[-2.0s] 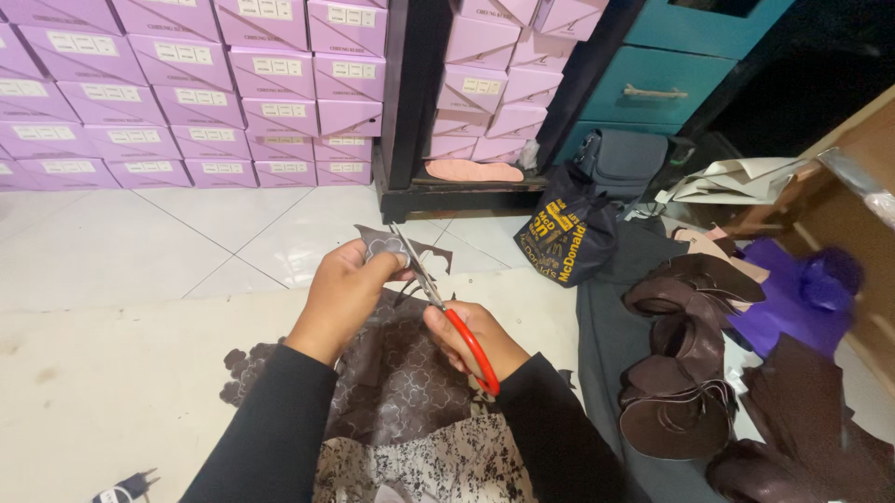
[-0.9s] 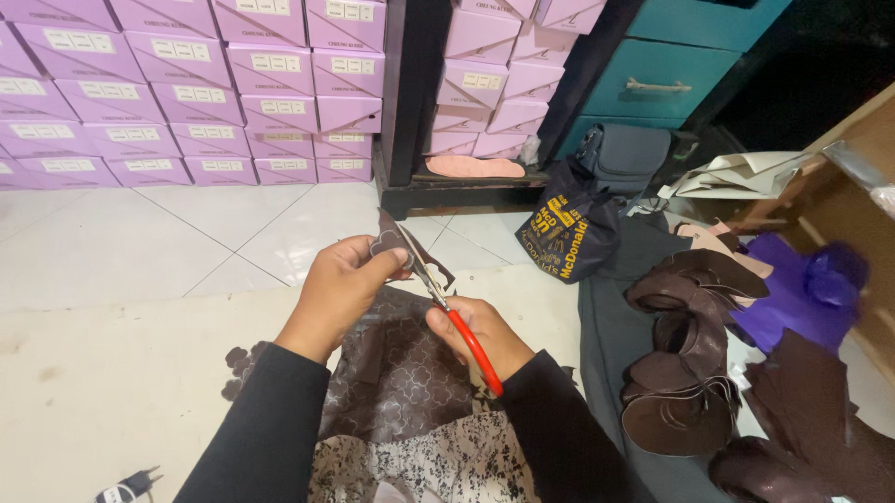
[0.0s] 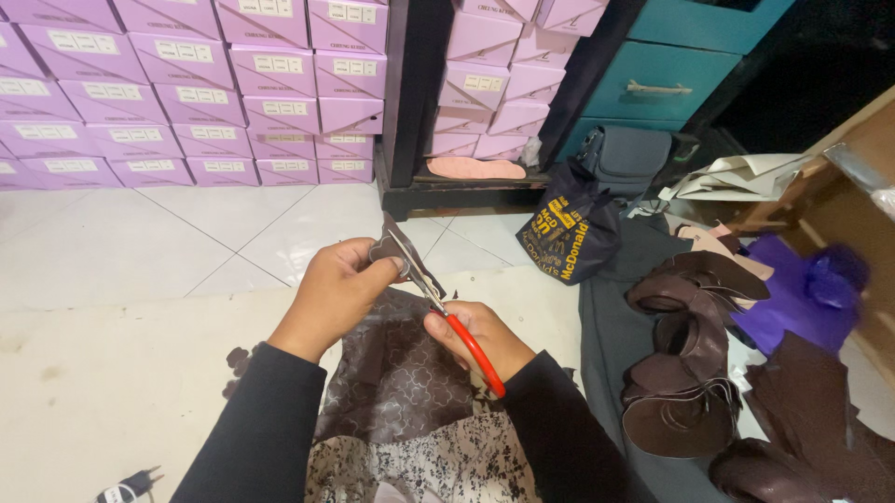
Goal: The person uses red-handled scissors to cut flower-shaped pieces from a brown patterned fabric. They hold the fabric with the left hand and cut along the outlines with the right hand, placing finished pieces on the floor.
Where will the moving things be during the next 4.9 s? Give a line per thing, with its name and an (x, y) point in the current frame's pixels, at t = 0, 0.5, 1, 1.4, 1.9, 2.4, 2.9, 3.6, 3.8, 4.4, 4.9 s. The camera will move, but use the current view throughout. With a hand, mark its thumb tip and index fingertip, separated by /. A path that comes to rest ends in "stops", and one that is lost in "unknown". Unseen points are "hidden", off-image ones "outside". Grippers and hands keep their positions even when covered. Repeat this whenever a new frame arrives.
small brown flower fabric piece: (392, 253) (398, 243) (404, 250) (400, 249) (397, 249) (403, 262) (410, 263) (411, 264) (413, 262) (415, 260) (404, 258)
left hand: (395, 263)/(401, 274) (401, 251)/(405, 247) (413, 254)/(407, 260) (404, 249)/(405, 254) (404, 255)/(401, 258) (411, 270)/(417, 272) (413, 263)/(411, 259) (414, 265)/(409, 258) (415, 261)/(410, 256) (417, 257)/(410, 253) (409, 255)/(398, 250)
right hand: (428, 314)/(447, 345) (439, 303)/(441, 332) (449, 297)/(446, 333) (439, 305)/(447, 333) (440, 307)/(453, 337) (439, 312)/(450, 346) (443, 310)/(449, 345) (439, 310)/(446, 342) stops

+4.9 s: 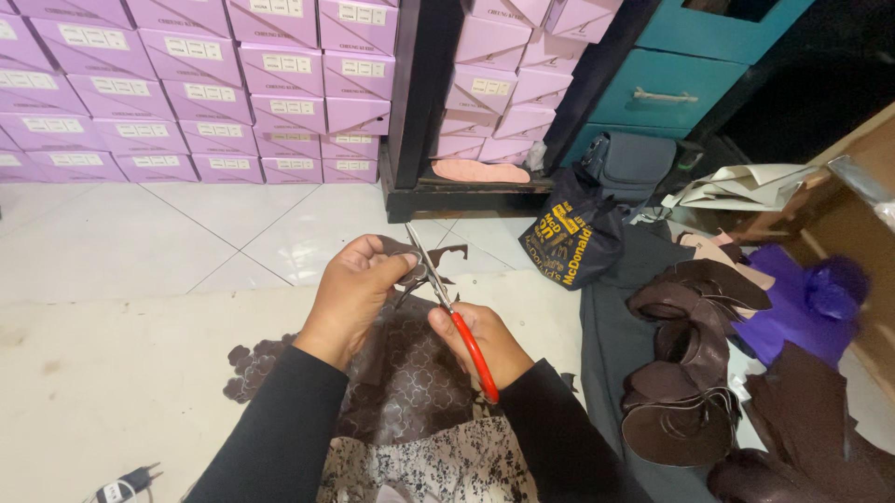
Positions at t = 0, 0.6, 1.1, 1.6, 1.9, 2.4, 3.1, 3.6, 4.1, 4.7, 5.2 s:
small brown flower fabric piece: (407, 260) (405, 252) (400, 249) (404, 251) (402, 249) (400, 243) (400, 236) (401, 244) (405, 247) (404, 251) (412, 255)
left hand: (412, 257)/(401, 251) (413, 258)/(411, 250) (409, 257)/(414, 260) (414, 257)/(419, 261) (411, 255)/(417, 257) (405, 247)/(413, 250) (403, 241)/(410, 246) (402, 245)/(409, 254) (407, 254)/(414, 263) (399, 253)/(402, 253) (415, 257)/(417, 260)
right hand: (435, 310)/(453, 344) (426, 307)/(438, 336) (427, 304)/(431, 334) (431, 304)/(437, 332) (428, 300)/(439, 333) (427, 304)/(435, 335) (423, 303)/(433, 333) (425, 307)/(436, 339) (430, 310)/(439, 337) (426, 314)/(432, 338) (437, 304)/(440, 335)

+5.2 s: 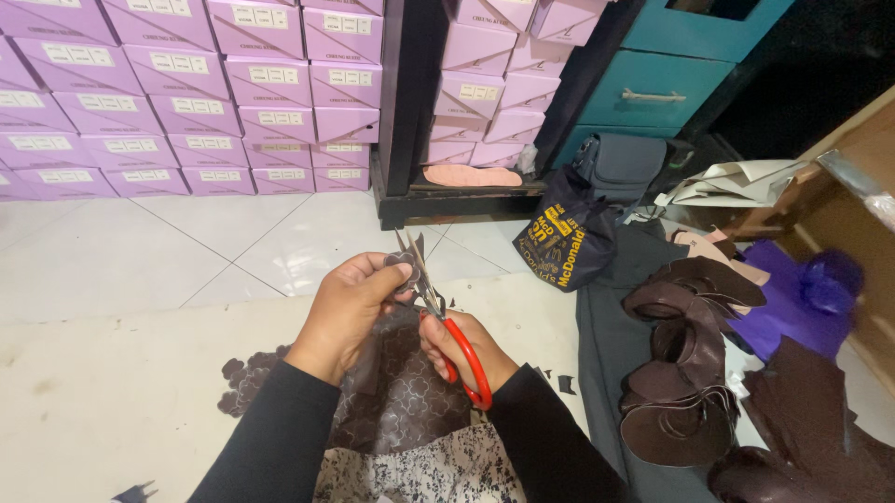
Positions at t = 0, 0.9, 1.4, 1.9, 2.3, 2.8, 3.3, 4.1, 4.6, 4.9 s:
red-handled scissors: (439, 317) (439, 313) (434, 317) (435, 319) (441, 313) (417, 324) (426, 317) (430, 318) stops
small brown flower fabric piece: (403, 267) (407, 268) (405, 278) (400, 276) (404, 254) (383, 255) (395, 263) stops
left hand: (405, 269)/(408, 271) (409, 267)/(408, 267) (398, 268)/(404, 270) (395, 269)/(400, 270) (410, 262)/(417, 265) (386, 260)/(381, 257) (399, 270)/(401, 268) (406, 267)/(409, 276) stops
right hand: (429, 315)/(433, 346) (425, 313)/(436, 345) (422, 320)/(430, 345) (422, 319)/(436, 346) (423, 310)/(423, 341) (426, 311)/(392, 363) (426, 310)/(409, 351) (420, 313)/(414, 347) stops

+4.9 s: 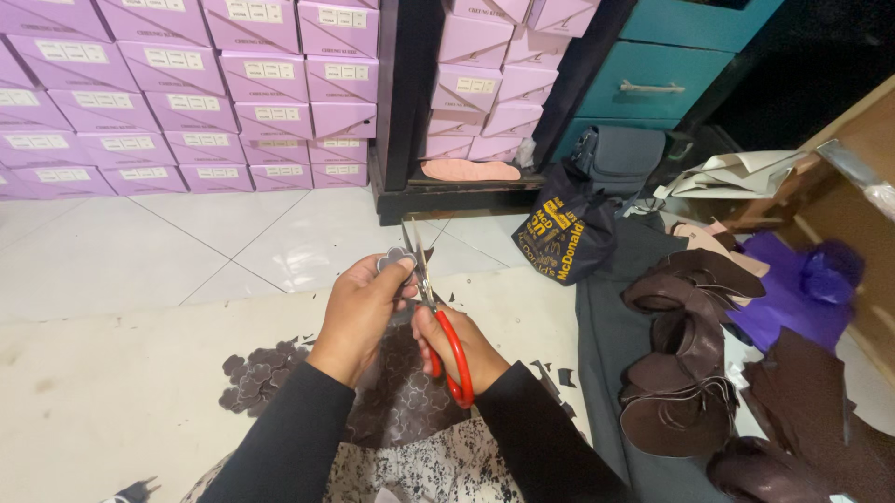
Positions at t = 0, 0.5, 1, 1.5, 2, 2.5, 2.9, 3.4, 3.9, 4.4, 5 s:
small brown flower fabric piece: (397, 263) (390, 262) (387, 258) (387, 251) (375, 254) (378, 264) (377, 265) (376, 267) (381, 268) (383, 266) (402, 274)
left hand: (407, 262)/(414, 271) (397, 263)/(403, 269) (399, 263)/(405, 266) (390, 256)/(398, 260) (389, 264)/(392, 264) (388, 276)/(389, 286) (388, 276)/(390, 287) (388, 277)/(389, 286) (390, 272)/(392, 284) (388, 269)/(390, 270) (405, 271)/(404, 276)
right hand: (424, 309)/(420, 340) (417, 311)/(428, 344) (420, 313)/(432, 346) (421, 308)/(434, 342) (415, 325)/(422, 346) (413, 329)/(431, 351) (413, 329)/(427, 350) (413, 329)/(427, 354) (419, 325)/(430, 351) (418, 322)/(431, 350) (427, 313)/(428, 341)

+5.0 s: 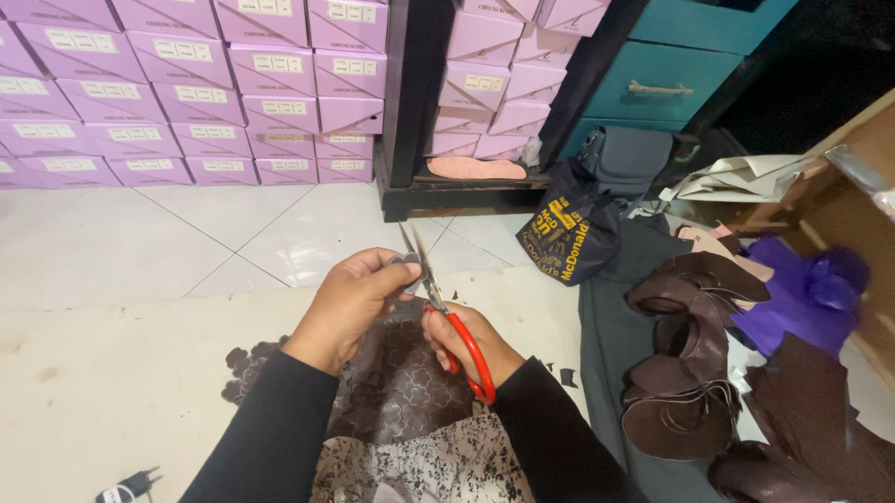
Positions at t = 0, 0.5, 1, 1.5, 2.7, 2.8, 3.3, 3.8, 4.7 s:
red-handled scissors: (442, 310) (443, 308) (445, 302) (465, 304) (515, 281) (523, 283) (559, 283) (562, 308) (520, 301)
small brown flower fabric piece: (408, 270) (410, 267) (401, 261) (313, 248) hidden hidden hidden hidden hidden
left hand: (412, 267)/(410, 272) (415, 265)/(412, 267) (402, 262)/(403, 265) (304, 247)/(312, 240) unknown
right hand: (433, 310)/(432, 338) (427, 308)/(430, 334) (431, 304)/(439, 338) (450, 308)/(455, 331) (499, 270)/(487, 304) (508, 273)/(496, 309) (549, 277)/(537, 324) (544, 307)/(546, 357) (502, 300)/(504, 340)

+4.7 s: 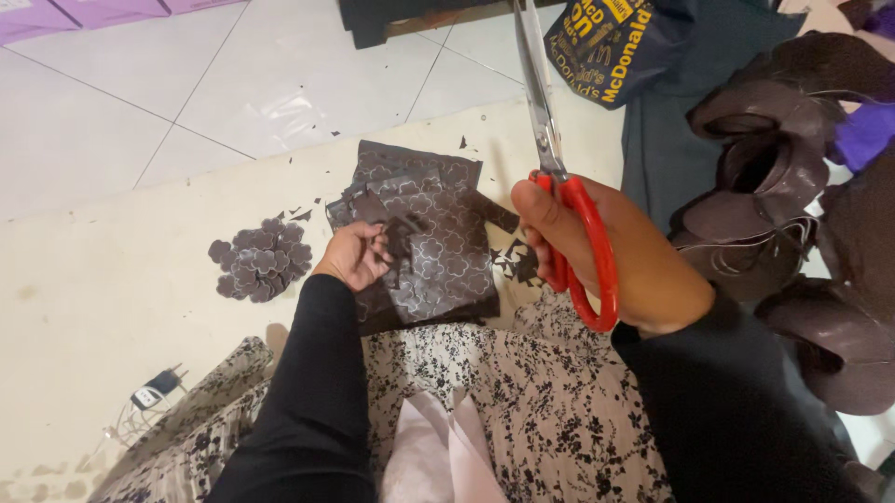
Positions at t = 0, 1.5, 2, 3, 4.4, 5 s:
red-handled scissors: (558, 179) (573, 159) (572, 166) (559, 164) (542, 129) (568, 101)
brown patterned fabric strip: hidden hidden hidden (339, 202) (415, 148) (479, 124)
left hand: (382, 218)/(386, 219) (397, 285)/(355, 259) (402, 231)/(356, 209) (329, 197)/(323, 191) (406, 160)/(412, 144) (469, 120)/(474, 125)
right hand: (527, 185)/(531, 238) (539, 176)/(533, 217) (537, 181)/(534, 215) (523, 178)/(524, 207) (507, 161)/(507, 170) (497, 136)/(516, 138)

